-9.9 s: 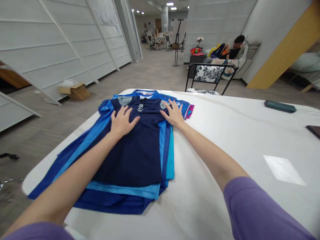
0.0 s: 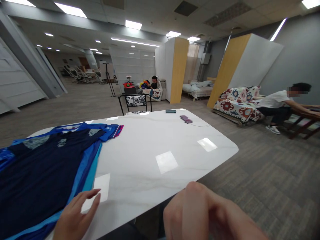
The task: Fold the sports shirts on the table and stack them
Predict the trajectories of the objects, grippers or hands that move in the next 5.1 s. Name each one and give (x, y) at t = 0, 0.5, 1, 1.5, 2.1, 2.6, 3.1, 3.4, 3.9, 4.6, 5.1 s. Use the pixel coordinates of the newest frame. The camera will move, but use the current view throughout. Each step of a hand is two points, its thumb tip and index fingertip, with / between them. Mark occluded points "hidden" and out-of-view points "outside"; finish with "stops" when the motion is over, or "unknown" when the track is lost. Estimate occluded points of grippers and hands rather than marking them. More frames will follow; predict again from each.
navy T-shirt with patterned shoulders: (40, 170) (40, 170) (40, 170) (3, 180) (12, 177) (125, 169) (154, 162) (157, 156) (152, 142) (147, 145) (152, 142)

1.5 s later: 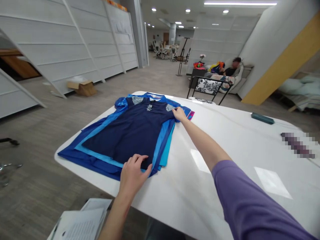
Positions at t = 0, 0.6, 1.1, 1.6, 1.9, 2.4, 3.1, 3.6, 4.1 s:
navy T-shirt with patterned shoulders: (134, 130) (138, 130) (206, 175) (241, 192) (234, 178) (252, 165) (274, 180) (262, 169) (283, 178)
left hand: (149, 163)/(147, 158) (151, 168)/(153, 169) outside (223, 141)/(218, 133) (220, 131)/(213, 124) (229, 146)/(224, 133) (208, 123)/(200, 127) (203, 122)/(201, 120) (231, 117)/(229, 114)
right hand: (172, 110)/(174, 110) (181, 107)/(181, 105) (229, 133)/(230, 133) (247, 147)/(246, 141) (243, 137)/(243, 131) (258, 154)/(261, 144) (211, 209)/(215, 200) (212, 199)/(211, 197) (277, 226)/(266, 214)

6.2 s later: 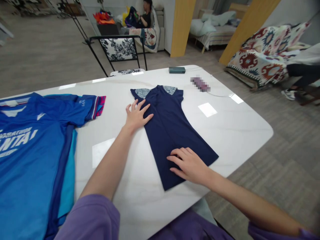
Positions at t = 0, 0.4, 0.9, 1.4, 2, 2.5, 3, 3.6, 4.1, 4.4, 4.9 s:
navy T-shirt with patterned shoulders: (170, 132) (179, 136) (180, 137) (169, 138) (165, 137) (169, 138) (171, 157) (184, 215) (170, 156) (164, 139) (165, 141)
left hand: (151, 115)/(150, 104) (171, 98)/(168, 96) (186, 93)/(182, 91) (146, 90)/(143, 95) (163, 99)/(159, 92) (170, 156)/(170, 150) (175, 232)/(179, 214) outside (145, 144)/(144, 136) (148, 120)/(144, 113) (172, 151)/(168, 133)
right hand: (172, 170)/(170, 162) (224, 156)/(225, 152) (216, 156)/(216, 156) (196, 174)/(192, 175) (184, 167)/(179, 154) (195, 184)/(190, 167) (206, 206)/(197, 193) outside (191, 128)/(185, 122) (168, 117)/(171, 108) (178, 151)/(184, 140)

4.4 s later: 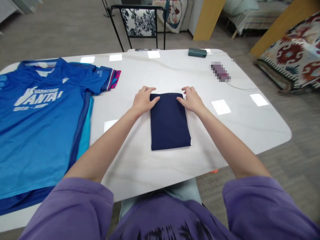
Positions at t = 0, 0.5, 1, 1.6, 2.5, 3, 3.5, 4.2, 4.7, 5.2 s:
navy T-shirt with patterned shoulders: (170, 121) (170, 120) (169, 120) (176, 118) (255, 115) (255, 109) (232, 93) stops
blue Yantai marathon T-shirt: (35, 123) (35, 123) (35, 123) (35, 123) (35, 123) (35, 123) (35, 123) (53, 129) (54, 131) (75, 138)
left hand: (158, 98)/(155, 91) (176, 130)/(175, 112) (156, 104)/(146, 102) (177, 101)/(170, 94) (231, 106)/(228, 96) (153, 144)/(152, 128) (40, 195)/(36, 186) (40, 188)/(43, 184) (40, 191)/(36, 188) (89, 195)/(91, 194)
right hand: (178, 98)/(183, 90) (182, 132)/(189, 124) (180, 109)/(186, 111) (198, 98)/(202, 92) (245, 110)/(248, 98) (244, 102)/(249, 92) (215, 105)/(213, 99) (99, 77)/(108, 76) (99, 67)/(101, 65) (97, 77)/(102, 67)

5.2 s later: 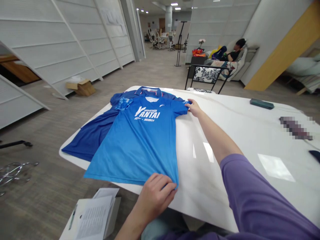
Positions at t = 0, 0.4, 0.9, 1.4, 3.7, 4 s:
blue Yantai marathon T-shirt: (141, 137) (205, 161) (232, 171) (235, 158) (303, 170) outside
left hand: (174, 187)/(176, 188) outside/(254, 237) (237, 140)/(234, 133) (216, 114)/(212, 109) (217, 94)/(215, 95) unknown
right hand: (184, 105)/(187, 100) (230, 121)/(231, 115) (276, 135)/(279, 130) (243, 122)/(244, 116) (245, 207)/(238, 199) (275, 221)/(265, 205)

